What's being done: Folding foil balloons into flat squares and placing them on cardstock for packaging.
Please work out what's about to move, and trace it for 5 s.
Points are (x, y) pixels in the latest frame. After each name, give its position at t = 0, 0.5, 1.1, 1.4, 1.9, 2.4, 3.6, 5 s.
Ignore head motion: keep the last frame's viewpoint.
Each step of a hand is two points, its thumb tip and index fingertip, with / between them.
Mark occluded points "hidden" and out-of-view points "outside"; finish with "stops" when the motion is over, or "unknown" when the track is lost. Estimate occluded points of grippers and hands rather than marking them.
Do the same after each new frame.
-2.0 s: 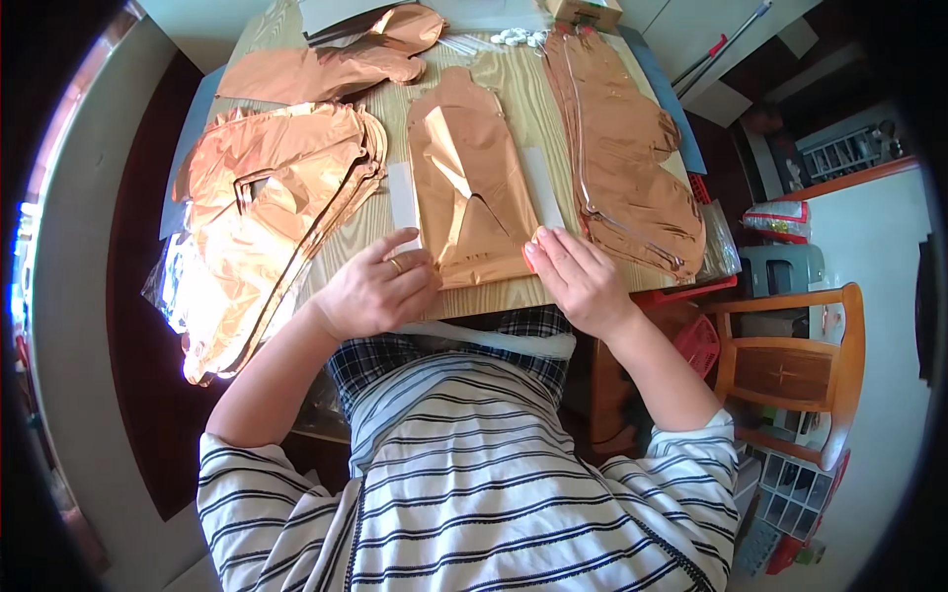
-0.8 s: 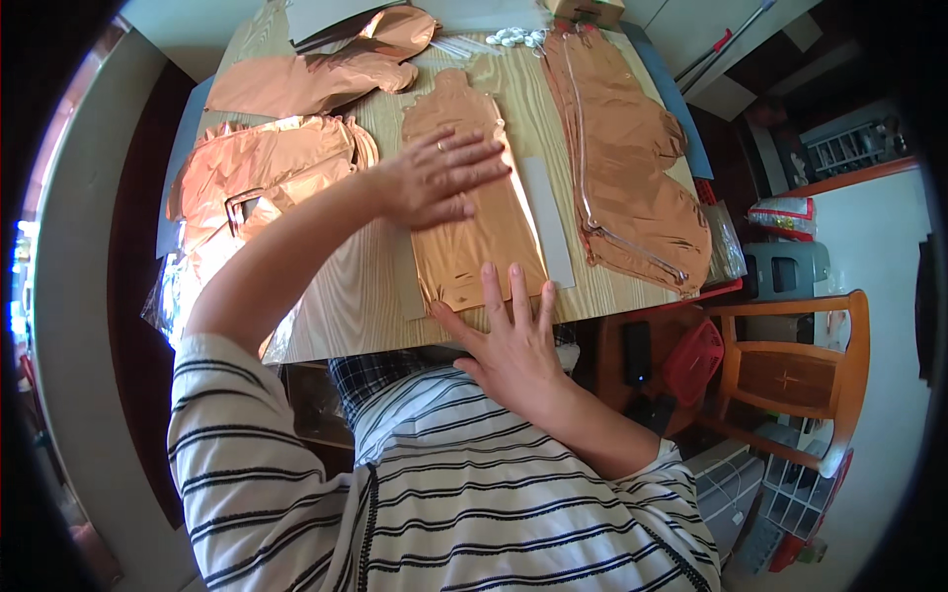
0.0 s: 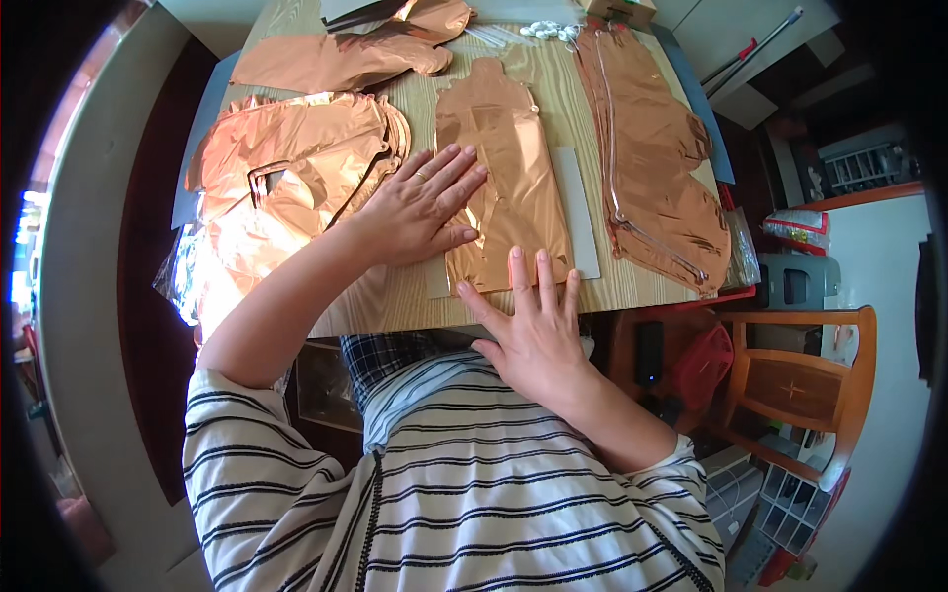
copper foil balloon: (501, 185) (499, 183) (499, 187) (504, 164) (493, 205) (498, 228) (483, 211) (482, 241)
grey cardstock sheet: (507, 219) (507, 219) (507, 219) (507, 219) (497, 251) (495, 276) (473, 296) (472, 316)
left hand: (471, 232)/(482, 166) (463, 187)/(472, 128) (531, 141)/(548, 90) (531, 257)/(519, 174) (504, 340)/(506, 272) (482, 333)/(497, 301) (487, 318)/(496, 277) (433, 334)/(450, 294)
right hand: (481, 346)/(461, 282) (463, 344)/(443, 281) (463, 347)/(442, 282) (491, 313)/(485, 257) (587, 230)/(604, 241) (571, 306)/(572, 318) (550, 327)/(539, 296) (525, 365)/(534, 337)

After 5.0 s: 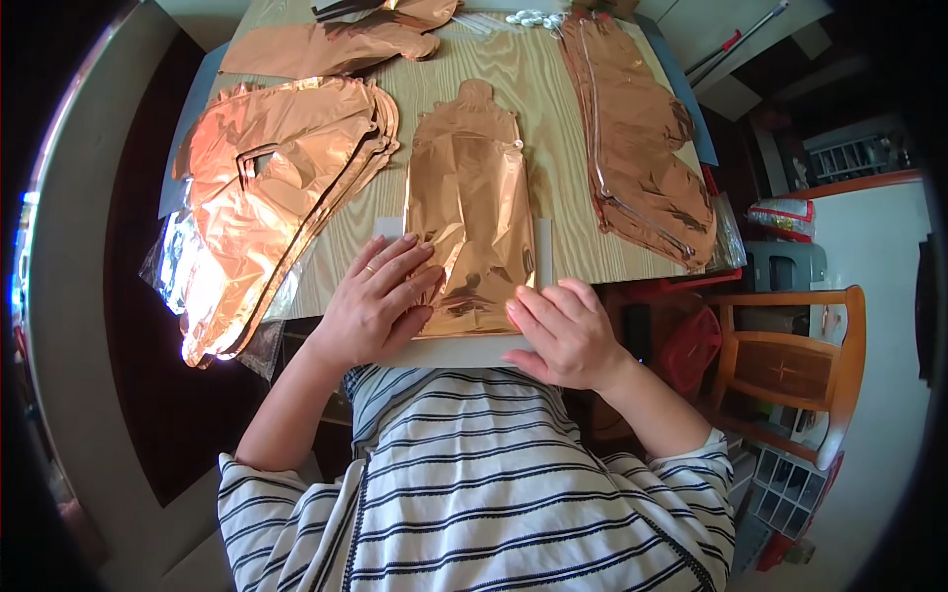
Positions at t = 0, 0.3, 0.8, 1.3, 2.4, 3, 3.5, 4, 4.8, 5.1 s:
copper foil balloon: (470, 215) (473, 218) (481, 260) (492, 275) (490, 317) (489, 379) (495, 269) (501, 269) (481, 267) (481, 278)
grey cardstock sheet: (461, 290) (466, 296) (479, 333) (484, 351) (480, 370) (479, 381) (487, 284) (482, 282) (480, 280) (480, 288)
left hand: (422, 310)/(438, 268) (424, 318)/(439, 276) (411, 285)/(385, 211) (437, 300)/(418, 217) (408, 310)/(415, 283) (391, 335)/(379, 321) (485, 228)/(494, 189) (493, 244)/(503, 205) (498, 205)/(505, 186) (523, 222)/(544, 220)
right hand: (517, 338)/(524, 309) (549, 310)/(552, 315) (539, 344)/(531, 335) (567, 276)/(564, 240) (560, 310)/(552, 291) (572, 318)/(570, 309) (531, 210)/(536, 206) (566, 309)/(570, 325) (544, 315)/(535, 310) (544, 316)/(536, 309)

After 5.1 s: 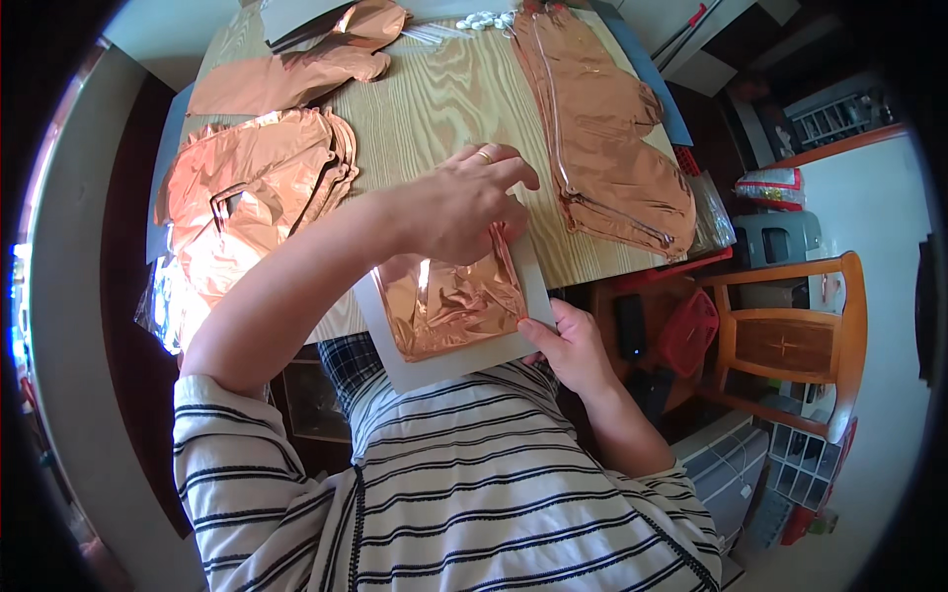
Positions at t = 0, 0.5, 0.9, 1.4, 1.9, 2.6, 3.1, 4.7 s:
copper foil balloon: (452, 293) (450, 301) (451, 300) (460, 305) (452, 303) (461, 269) (467, 259) (444, 261)
grey cardstock sheet: (453, 302) (453, 310) (456, 308) (458, 314) (452, 315) (460, 284) (467, 273) (456, 274)
left hand: (485, 233)/(506, 228) (482, 226)/(482, 215) (504, 196)/(500, 186) (474, 241)/(467, 222) (478, 224)/(455, 234) (437, 215)/(422, 225) (433, 208)/(406, 190) (440, 303)/(413, 217)
right hand: (520, 324)/(512, 316) (523, 339)/(516, 327) (529, 344)/(522, 326) (530, 344)/(519, 327) (530, 336)/(521, 329) (531, 307)/(525, 305) (529, 297)/(525, 302) (461, 261)/(490, 191)

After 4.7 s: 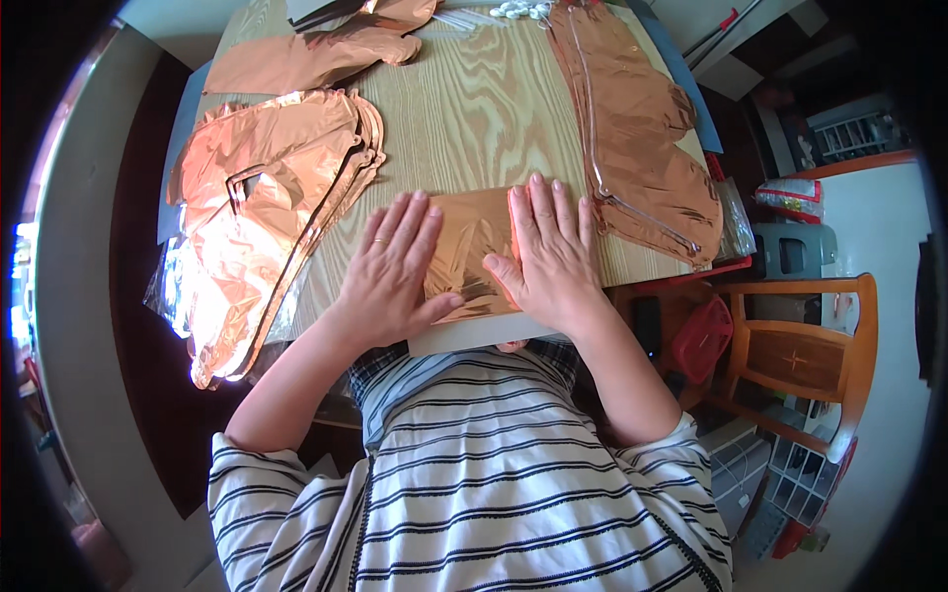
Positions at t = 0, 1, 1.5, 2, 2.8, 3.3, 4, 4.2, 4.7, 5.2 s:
copper foil balloon: (471, 255) (492, 250) (494, 248) (497, 247) (490, 247) (481, 250) stops
grey cardstock sheet: (483, 271) (483, 271) (488, 269) (521, 332) (489, 160) (461, 236) stops
left hand: (465, 298)/(442, 208) (493, 289)/(462, 205) (508, 271)/(472, 196) (507, 276)/(476, 199) (502, 279)/(468, 203) (490, 279)/(455, 204) unknown
right hand: (489, 256)/(522, 186) (589, 275)/(603, 264) (567, 303)/(553, 298) (601, 346)/(584, 334) (563, 214)/(570, 219) (573, 230)/(589, 233) (528, 180)/(526, 176) (527, 178)/(534, 177) (525, 178)/(532, 175) (508, 214)/(504, 173)

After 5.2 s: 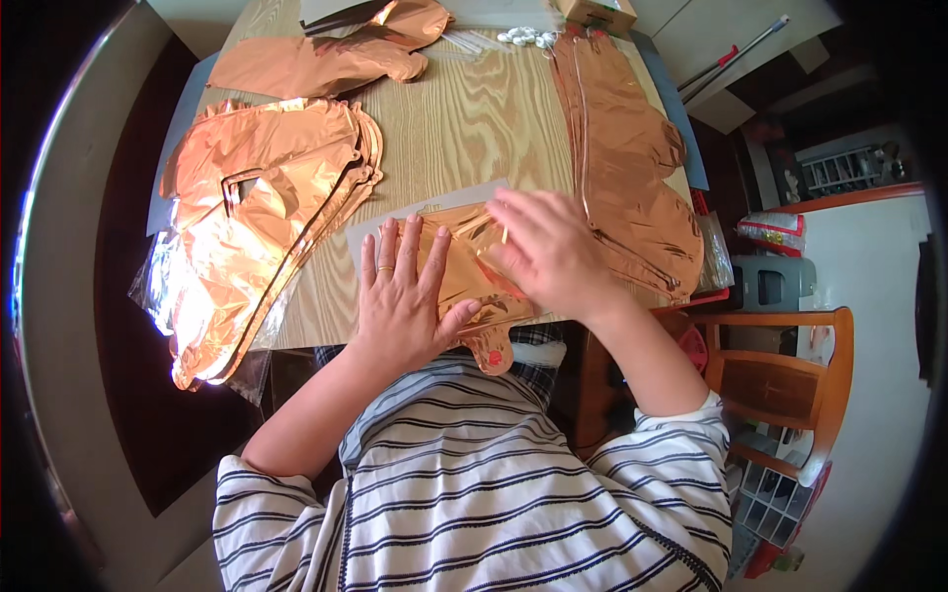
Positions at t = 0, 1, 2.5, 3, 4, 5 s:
right hand: (498, 242)/(498, 202) (504, 196)/(499, 192) (503, 190)/(501, 187) (505, 192)/(498, 190) (506, 201)/(507, 199) (515, 196)/(506, 187)

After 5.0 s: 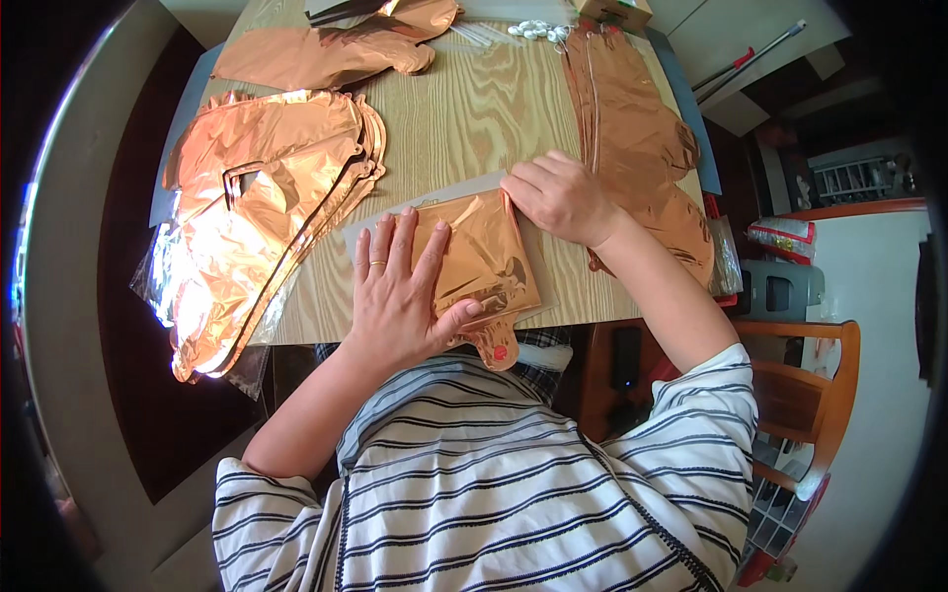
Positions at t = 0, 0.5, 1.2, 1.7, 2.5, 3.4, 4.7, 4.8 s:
right hand: (521, 195)/(512, 185) (476, 285)/(475, 214) (512, 239)/(523, 170) (518, 188)/(508, 171) (516, 196)/(509, 187) (517, 183)/(506, 178) (521, 204)/(535, 192) (524, 204)/(538, 189)

